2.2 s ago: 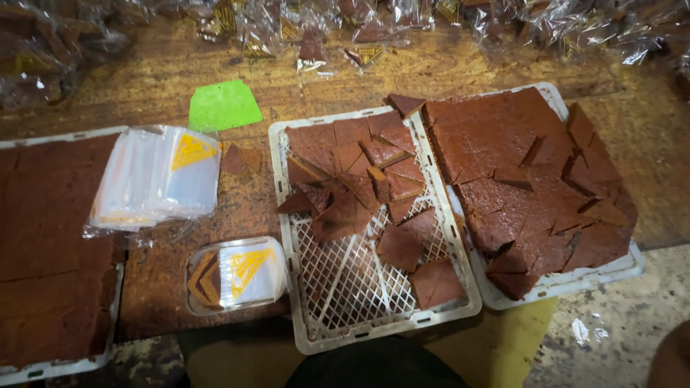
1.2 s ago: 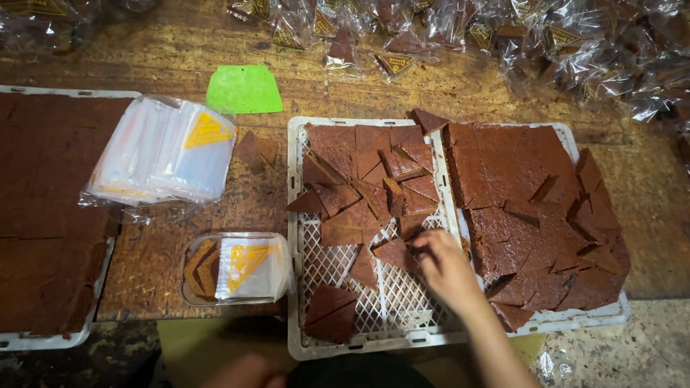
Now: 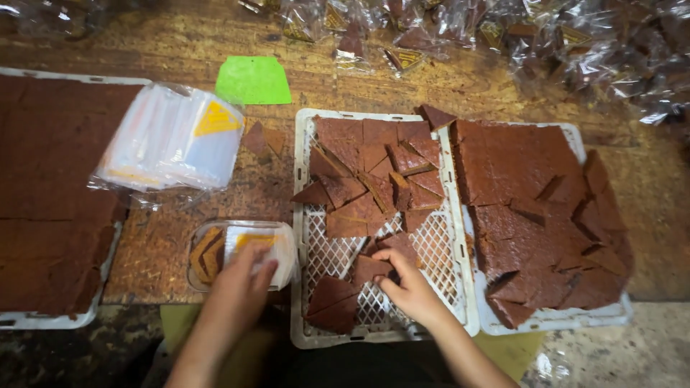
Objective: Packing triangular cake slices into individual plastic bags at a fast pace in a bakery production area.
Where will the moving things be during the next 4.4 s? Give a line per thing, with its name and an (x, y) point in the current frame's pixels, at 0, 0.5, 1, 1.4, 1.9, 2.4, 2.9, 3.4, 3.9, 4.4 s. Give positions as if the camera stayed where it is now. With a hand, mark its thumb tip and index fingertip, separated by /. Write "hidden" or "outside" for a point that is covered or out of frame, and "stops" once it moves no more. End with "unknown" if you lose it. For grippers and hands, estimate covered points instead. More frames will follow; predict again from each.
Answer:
triangular brown cake slice: (330, 293) (330, 293) (330, 293) (330, 293) (330, 293) (330, 293) (330, 293) (331, 289) (332, 286) (318, 257)
triangular brown cake slice: (336, 316) (336, 316) (336, 316) (336, 316) (336, 316) (336, 316) (336, 316) (336, 316) (336, 316) (331, 301)
triangular brown cake slice: (368, 261) (368, 261) (368, 261) (368, 261) (368, 261) (368, 261) (367, 256) (345, 268) hidden hidden
triangular brown cake slice: (400, 246) (400, 246) (400, 246) (397, 251) (343, 268) (375, 211) hidden hidden hidden hidden
triangular brown cake slice: (372, 267) (372, 232) (349, 281) hidden hidden hidden hidden hidden hidden hidden
clear bag with yellow label: (259, 250) (269, 247) (357, 278) hidden hidden hidden hidden hidden hidden hidden
clear bag with yellow label: hidden hidden (260, 250) (259, 249) (327, 262) (375, 216) hidden hidden hidden hidden
clear bag with yellow label: hidden hidden hidden hidden hidden (253, 252) (261, 246) (349, 268) hidden hidden
clear bag with yellow label: hidden hidden hidden hidden hidden hidden hidden (258, 254) (261, 251) (309, 254)
left hand: (278, 270)/(275, 254) (280, 260)/(279, 252) (319, 283)/(333, 264) (281, 272)/(287, 264) (315, 280)/(327, 239) (308, 282)/(310, 266) (281, 271)/(290, 258) (352, 302)/(356, 283) (279, 271)/(281, 267) (329, 305)/(352, 280)
right hand: (378, 280)/(371, 263) (389, 248)/(387, 231) (382, 266)/(362, 253) (398, 264)/(411, 258) (355, 285)/(333, 268) (401, 249)/(396, 217) (363, 271)/(363, 241) (375, 264)/(356, 247) (334, 293)/(334, 271) (353, 284)/(349, 252)

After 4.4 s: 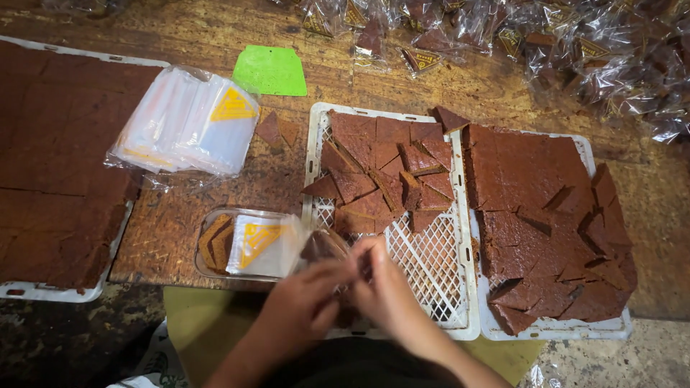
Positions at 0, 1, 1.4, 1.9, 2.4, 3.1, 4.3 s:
triangular brown cake slice: (333, 294) (322, 261) (359, 173) hidden hidden hidden hidden
triangular brown cake slice: hidden (386, 189) (378, 200) (368, 212) (357, 243) hidden hidden
triangular brown cake slice: hidden hidden hidden (411, 191) (411, 191) (411, 191) (396, 187)
clear bag with yellow label: hidden (289, 224) (358, 173) hidden hidden hidden hidden
clear bag with yellow label: hidden hidden (257, 243) (269, 241) (357, 251) hidden hidden
left hand: (331, 299)/(356, 275) (307, 263)/(318, 225) (296, 264)/(299, 245) (294, 263)/(302, 250) (344, 294)/(368, 282) (302, 277)/(314, 254) (297, 257)/(299, 244)
right hand: (356, 280)/(353, 247) (339, 285)/(325, 250) (390, 210)/(371, 199) (368, 235)/(372, 207) (374, 270)/(358, 260) (362, 288)/(355, 261) (414, 190)/(417, 178)

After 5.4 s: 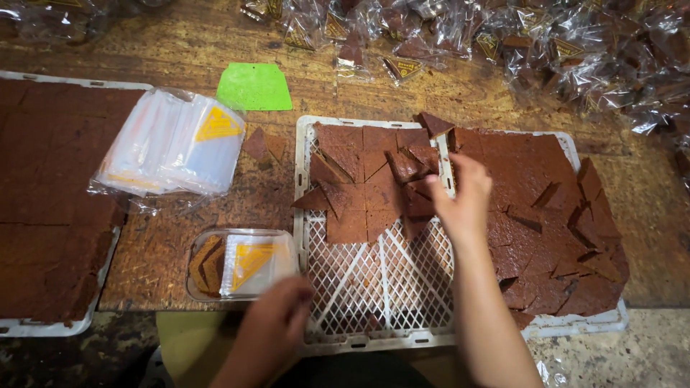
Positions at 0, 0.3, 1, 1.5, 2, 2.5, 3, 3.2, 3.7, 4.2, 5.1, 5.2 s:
triangular brown cake slice: (420, 196) (418, 198) (382, 252) (434, 218) (411, 259) (377, 256) (359, 290) (386, 177) hidden hidden hidden hidden
triangular brown cake slice: hidden hidden hidden hidden hidden hidden hidden (380, 275) (365, 284) (353, 299) hidden hidden
triangular brown cake slice: hidden hidden hidden hidden (400, 227) (400, 227) (400, 227) (400, 227) (400, 227) (400, 227) (349, 265) (367, 252)
clear bag with yellow label: hidden hidden (260, 259) (260, 259) (259, 256) (269, 259) (362, 292) (386, 177) hidden hidden hidden hidden
clear bag with yellow label: hidden hidden hidden hidden hidden hidden hidden (254, 259) (262, 255) (353, 299) hidden hidden
clear bag with yellow label: hidden hidden hidden hidden hidden hidden hidden hidden hidden (260, 261) (349, 265) (372, 259)
right hand: (432, 185)/(448, 165) (405, 217)/(425, 187) (381, 271)/(386, 246) (422, 233)/(440, 217) (411, 277)/(419, 246) (387, 270)/(388, 257) (394, 300)/(376, 296) (413, 261)/(417, 216) (368, 300)/(358, 287) (376, 296)/(345, 275) (365, 285)/(345, 247) (371, 261)/(358, 235)

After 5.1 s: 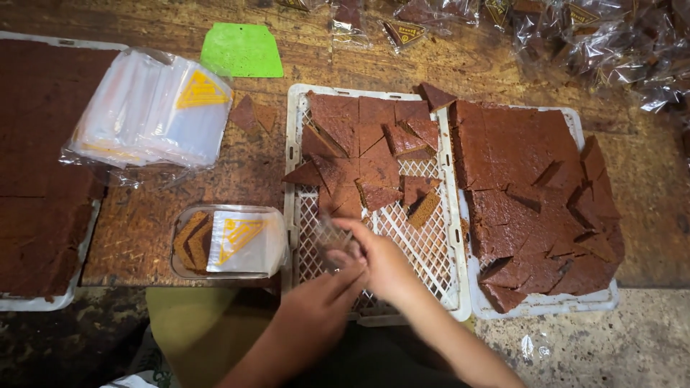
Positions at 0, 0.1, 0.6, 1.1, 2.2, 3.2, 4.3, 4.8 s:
triangular brown cake slice: (336, 246) (356, 233) hidden hidden hidden hidden hidden hidden
triangular brown cake slice: (378, 195) (378, 195) (373, 221) (334, 230) hidden hidden hidden hidden
triangular brown cake slice: (423, 210) (423, 210) (423, 210) (423, 210) (355, 266) hidden hidden hidden
triangular brown cake slice: (417, 189) (417, 189) (417, 189) (417, 189) (417, 189) (319, 230) hidden hidden
triangular brown cake slice: hidden hidden hidden hidden hidden (379, 169) (311, 232) hidden
clear bag with yellow label: (336, 246) (361, 240) hidden hidden hidden hidden hidden hidden
clear bag with yellow label: hidden (244, 242) (244, 238) (335, 235) hidden hidden hidden hidden
clear bag with yellow label: hidden hidden hidden (242, 244) (357, 263) hidden hidden hidden
clear bag with yellow label: hidden hidden hidden hidden (247, 244) (321, 230) hidden hidden
clear bag with yellow label: hidden hidden hidden hidden hidden (242, 242) (306, 234) hidden
left hand: (336, 293)/(360, 277) (317, 281)/(335, 264) (269, 266)/(274, 256) (333, 307)/(363, 279) (329, 285)/(350, 266) (342, 283)/(358, 261) (318, 285)/(339, 250) (275, 270)/(268, 272)
right hand: (354, 267)/(334, 227) (360, 241)/(347, 215) (357, 234)/(375, 199) (350, 256)/(344, 237) (379, 260)/(346, 261) (341, 266)/(332, 272) (335, 252)/(331, 229) (352, 190)/(347, 175)

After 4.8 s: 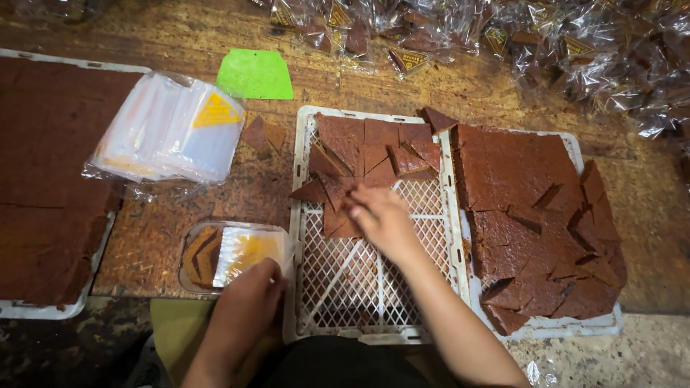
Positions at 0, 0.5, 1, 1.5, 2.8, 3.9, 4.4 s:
triangular brown cake slice: (347, 199) (357, 218) (339, 270) (368, 232) hidden hidden hidden
clear bag with yellow label: (251, 254) (255, 256) (310, 264) (368, 232) hidden hidden hidden
clear bag with yellow label: hidden hidden hidden hidden (254, 262) (362, 219) hidden
left hand: (283, 284)/(275, 286) (275, 279)/(280, 273) (312, 306)/(323, 263) (291, 287)/(301, 273) (282, 285)/(280, 272) (288, 270)/(287, 264) (283, 278)/(277, 282)
right hand: (359, 208)/(355, 194) (373, 233)/(367, 230) (346, 289)/(338, 263) (375, 254)/(367, 234) (361, 195)/(361, 170) (379, 221)/(363, 223) (395, 172)/(414, 164)

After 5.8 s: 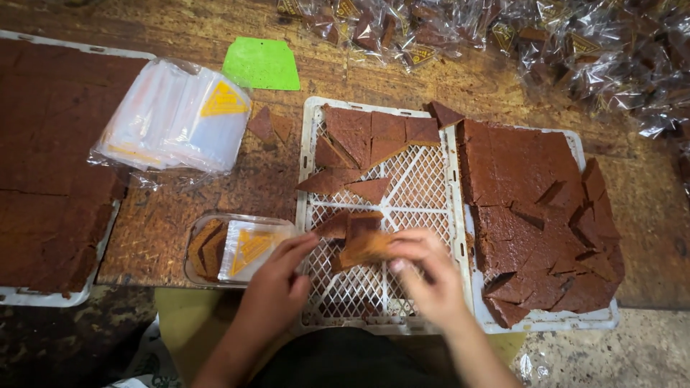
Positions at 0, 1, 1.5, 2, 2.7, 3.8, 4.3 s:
triangular brown cake slice: hidden (355, 256) (364, 255) (353, 277) hidden hidden hidden
triangular brown cake slice: hidden hidden (348, 315) (348, 315) (347, 298) (342, 251) hidden
clear bag with yellow label: hidden (255, 250) (260, 249) (353, 277) hidden hidden hidden
clear bag with yellow label: hidden hidden hidden (210, 230) (215, 232) (344, 259) hidden
left hand: (298, 277)/(316, 241) (280, 285)/(278, 279) (289, 278)/(300, 256) (321, 294)/(334, 276) (223, 266)/(224, 245) (345, 313)/(370, 298) (285, 276)/(290, 271)
right hand: (397, 261)/(386, 249) (372, 266)/(372, 222) (374, 270)/(373, 240) (381, 273)/(364, 274) (346, 315)/(345, 300) (376, 273)/(358, 258) (348, 235)/(364, 216)

